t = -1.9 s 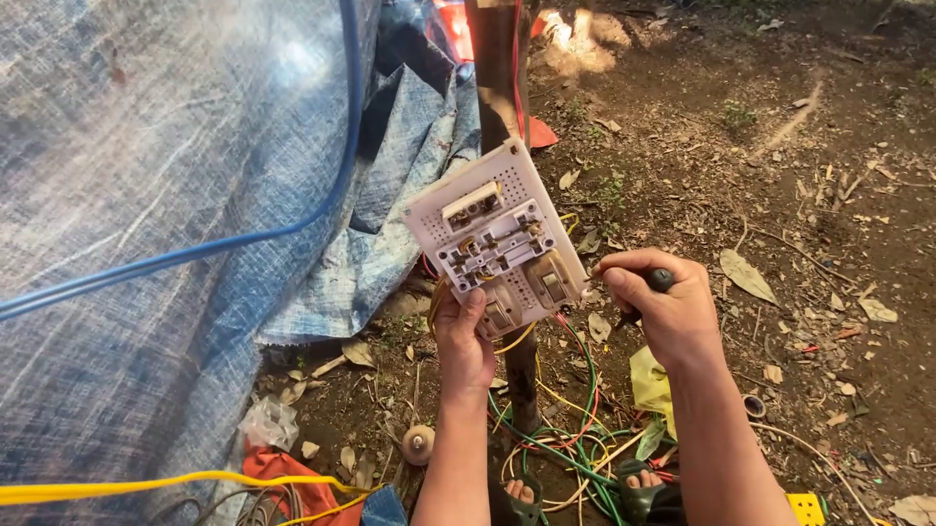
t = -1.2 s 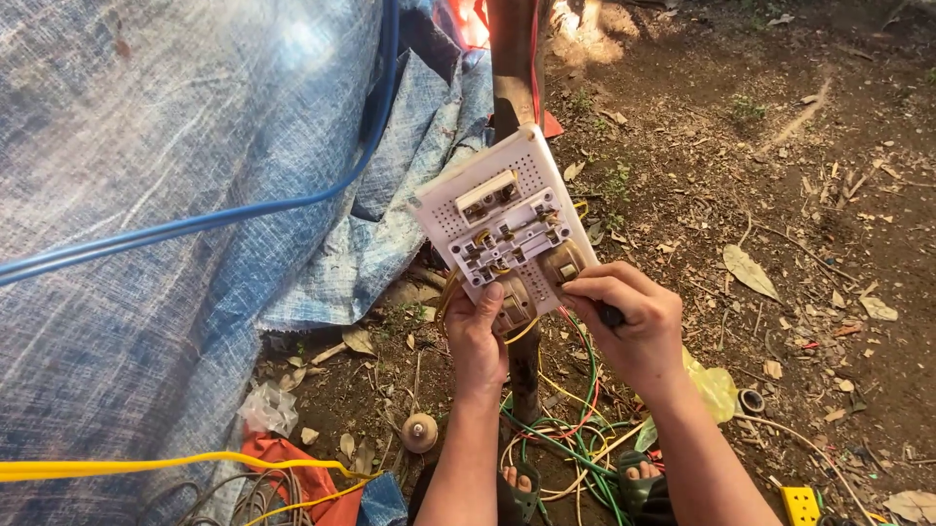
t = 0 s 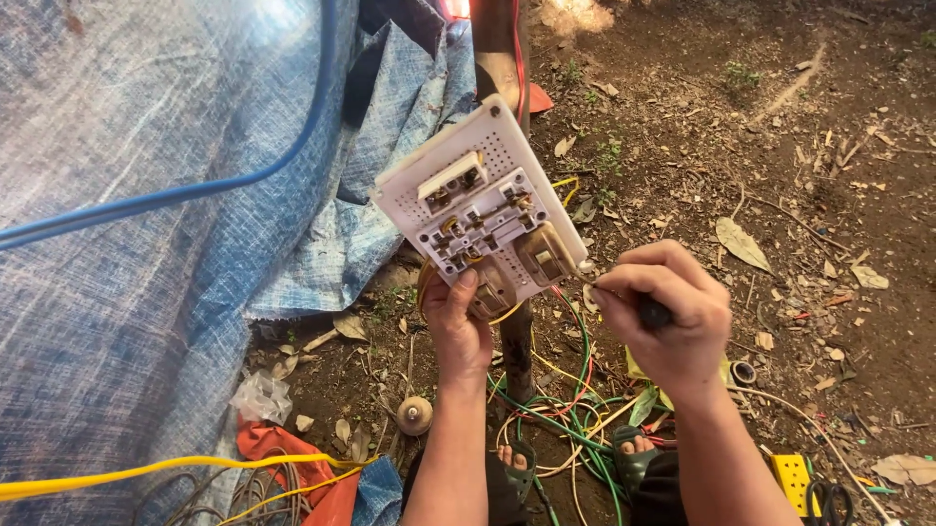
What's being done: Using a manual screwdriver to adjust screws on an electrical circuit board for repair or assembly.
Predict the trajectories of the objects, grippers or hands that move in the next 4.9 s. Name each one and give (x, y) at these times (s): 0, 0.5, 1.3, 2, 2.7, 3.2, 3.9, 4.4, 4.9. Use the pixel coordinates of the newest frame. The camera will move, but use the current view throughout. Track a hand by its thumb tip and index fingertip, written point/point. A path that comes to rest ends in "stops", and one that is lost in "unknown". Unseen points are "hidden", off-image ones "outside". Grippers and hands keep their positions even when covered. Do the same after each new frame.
white electrical switch board: (478, 213) (473, 207) (481, 211) (484, 212) (494, 212) (493, 211) (499, 208) (502, 207) (489, 203)
black-handled screwdriver: (648, 308) (641, 304) (628, 311) (622, 312) (610, 305) (615, 296) (613, 309) (607, 315) (640, 311)
left hand: (468, 269)/(458, 248) (455, 266)/(448, 252) (469, 275)/(453, 250) (474, 274)/(461, 250) (483, 270)/(470, 248) (480, 266)/(467, 244) (479, 262)/(469, 242) (501, 266)/(483, 243) (474, 262)/(461, 241)
right hand: (595, 283)/(600, 283) (589, 276)/(596, 278) (583, 280)/(588, 281) (582, 277)/(585, 281) (582, 265)/(578, 264) (576, 267)/(579, 267) (582, 272)/(584, 271) (580, 275)/(579, 277) (598, 274)/(600, 273)

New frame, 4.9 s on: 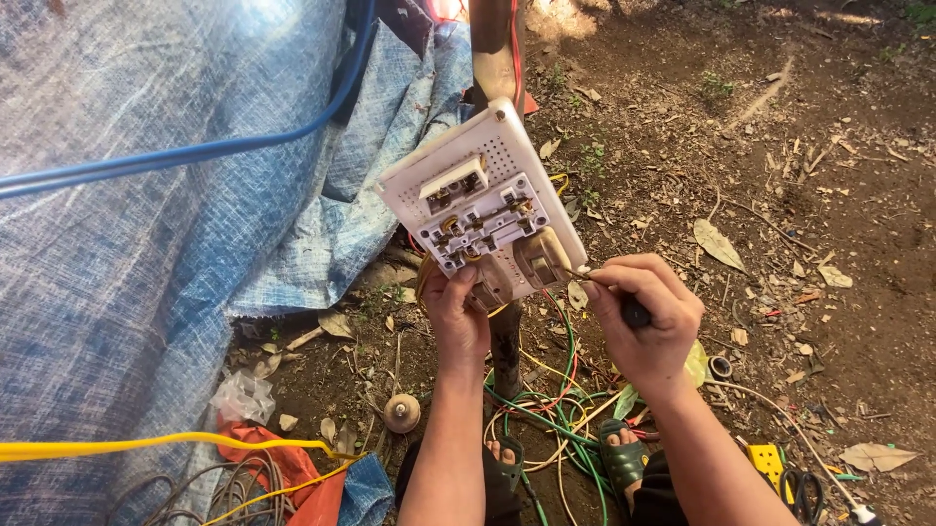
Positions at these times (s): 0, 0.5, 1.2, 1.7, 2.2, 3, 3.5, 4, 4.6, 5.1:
white electrical switch board: (481, 209) (486, 209) (494, 212) (494, 213) (488, 220) (487, 218) (493, 113) (501, 86) (492, 92) (491, 87)
black-handled screwdriver: (632, 310) (624, 313) (612, 307) (615, 294) (619, 274) (711, 245) (631, 168) (587, 140) (573, 145) (591, 157)
left hand: (467, 267)/(454, 246) (475, 270)/(464, 249) (484, 273)/(468, 248) (484, 271)/(470, 250) (473, 264)/(467, 256) (468, 265)/(473, 261) (471, 159)/(467, 152) (486, 134)/(460, 105) (547, 154)/(426, 104) (539, 157)/(422, 107)
right hand: (591, 275)/(593, 274) (584, 278)/(587, 276) (578, 275)/(580, 275) (573, 270)/(579, 270) (563, 279)/(576, 258) (677, 228)/(692, 219) (591, 165)/(585, 144) (544, 138)/(556, 111) (541, 139)/(551, 110) (562, 146)/(575, 112)

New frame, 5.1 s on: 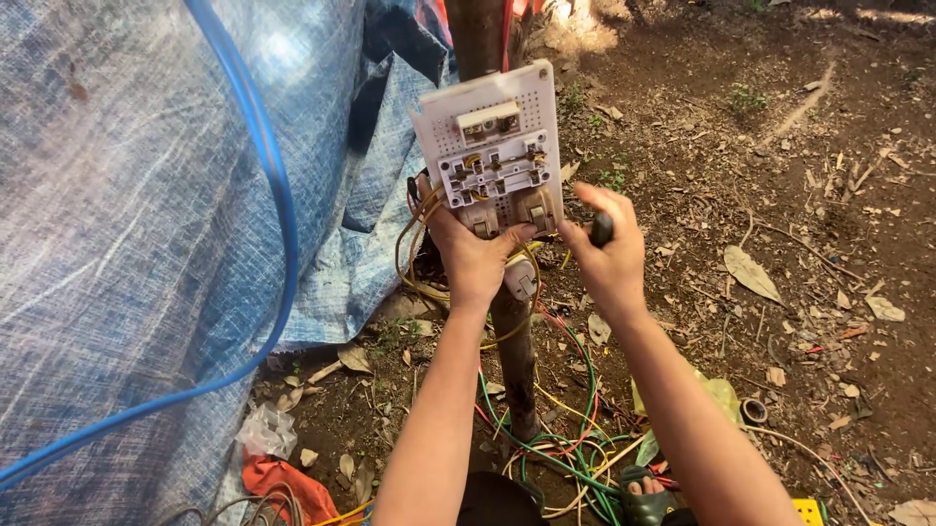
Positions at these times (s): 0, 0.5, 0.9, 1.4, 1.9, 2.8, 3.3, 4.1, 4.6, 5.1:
black-handled screwdriver: (598, 231) (574, 247) (574, 240) (575, 237) (648, 250) (615, 244) (603, 225) (618, 235) (610, 231) (602, 228)
left hand: (543, 228)/(422, 178) (546, 231)/(423, 173) (544, 228)/(424, 178) (540, 232)/(443, 177) (542, 226)/(456, 178) stops
right hand: (566, 220)/(581, 182) (537, 233)/(552, 218) (536, 231)/(549, 215) (538, 241)/(551, 213) (632, 255)/(645, 237) (588, 250)/(613, 241) (593, 235)/(611, 189) (598, 243)/(632, 224) (591, 240)/(624, 222) (585, 240)/(611, 201)

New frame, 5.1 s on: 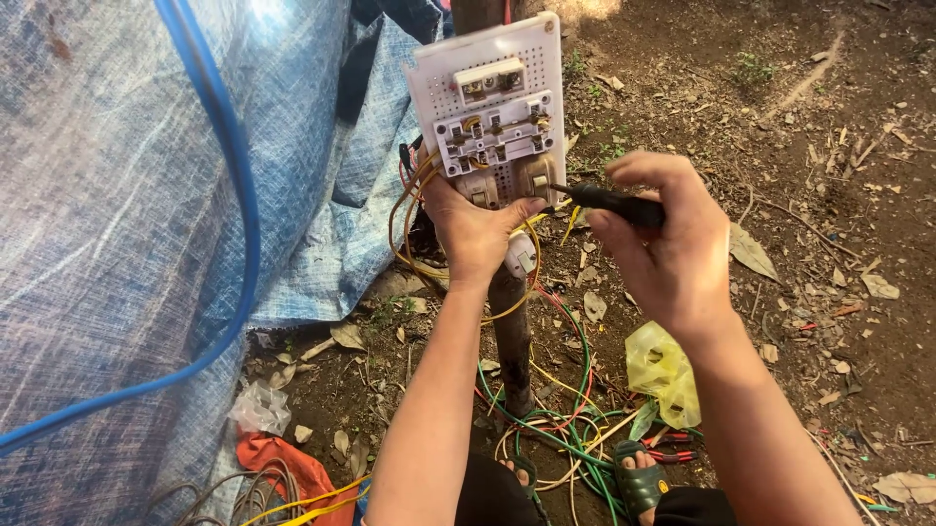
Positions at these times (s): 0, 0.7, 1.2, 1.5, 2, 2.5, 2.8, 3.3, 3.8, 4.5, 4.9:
black-handled screwdriver: (611, 202) (606, 202) (667, 210) (578, 218) (567, 229) (574, 228) (569, 223) (577, 215) (583, 216) (663, 225) (625, 217)
left hand: (550, 196)/(455, 142) (548, 198)/(443, 136) (541, 201)/(457, 150) (540, 208)/(445, 155) (540, 204)/(438, 156) (545, 197)/(442, 147) (541, 203)/(452, 158) (543, 200)/(448, 155) (538, 206)/(454, 158) (547, 205)/(456, 154) (559, 195)/(449, 142)
right hand: (593, 215)/(623, 172) (584, 219)/(620, 188) (644, 196)/(640, 191) (551, 212)/(556, 181) (545, 213)/(548, 189) (547, 203)/(550, 190) (555, 190)/(551, 193) (549, 195)/(551, 189) (555, 194)/(559, 185) (632, 235)/(653, 212) (610, 223)/(632, 213)

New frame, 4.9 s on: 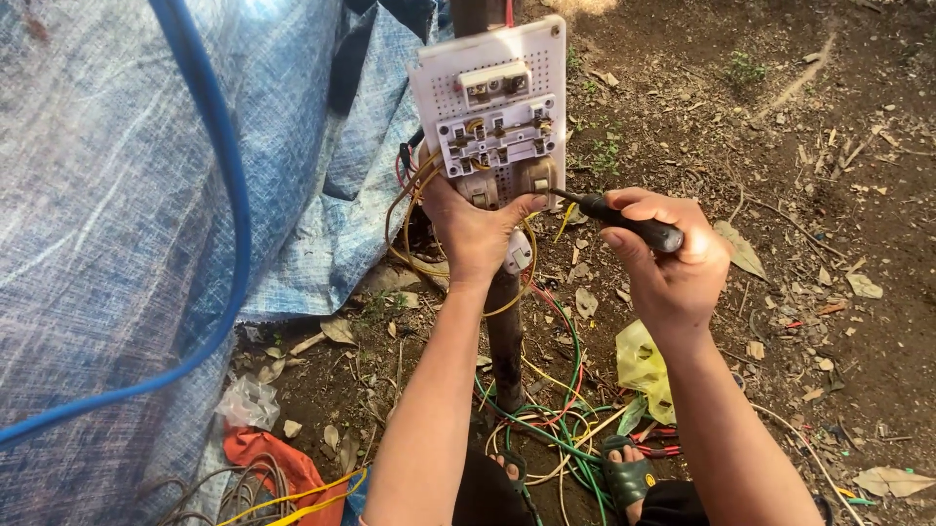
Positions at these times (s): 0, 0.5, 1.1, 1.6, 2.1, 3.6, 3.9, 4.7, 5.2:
black-handled screwdriver: (622, 218) (620, 223) (607, 224) (614, 208) (606, 212) (606, 217) (608, 219) (603, 213) (584, 208)
right hand: (606, 223)/(629, 213) (607, 228)/(630, 218) (590, 231)/(622, 229) (616, 223)/(642, 194) (607, 226)/(645, 209) (609, 231)/(632, 211) (609, 229)/(635, 216) (620, 217)/(638, 226) (611, 218)/(615, 217)

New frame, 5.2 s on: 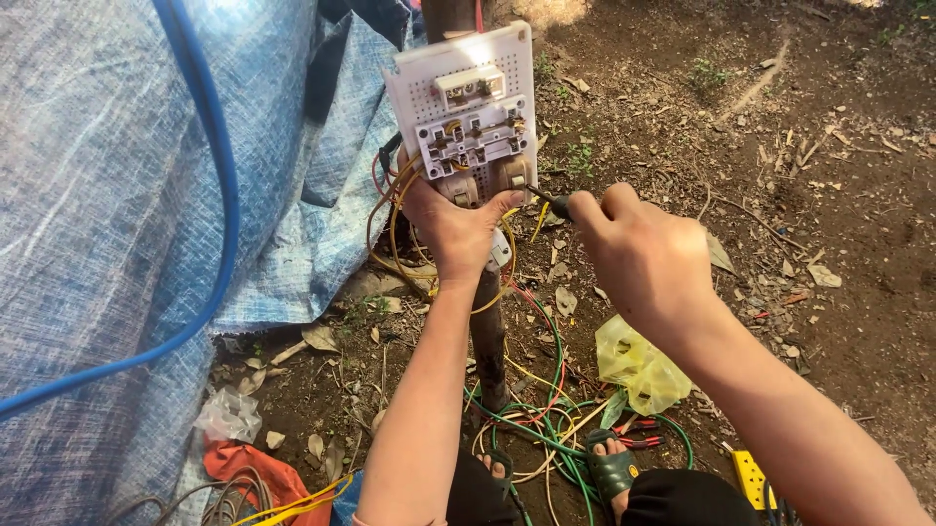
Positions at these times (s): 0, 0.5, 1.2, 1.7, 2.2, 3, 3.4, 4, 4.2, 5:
white electrical switch board: (467, 124) (467, 127) (468, 129) (469, 128) (465, 129) (467, 135) (423, 179) (401, 336) (483, 308) (567, 280)
black-handled screwdriver: (565, 207) (571, 208) (566, 204) (567, 202) (557, 202) (568, 207) (559, 258) (601, 325) (596, 329) (653, 317)
left hand: (525, 193)/(413, 150) (529, 189)/(411, 147) (529, 189)/(413, 148) (529, 191)/(412, 150) (518, 192)/(416, 156) (517, 208)/(424, 165) (466, 240)/(415, 207) (426, 371)/(406, 328) (518, 349)/(479, 311) unknown
right hand: (590, 217)/(594, 216) (579, 209)/(577, 210) (587, 209)/(581, 198) (596, 216)/(594, 202) (576, 215)/(568, 197) (562, 226)/(562, 210) (567, 272)/(553, 242) (566, 344)/(583, 294) (572, 339)/(567, 313) (628, 322)/(623, 307)

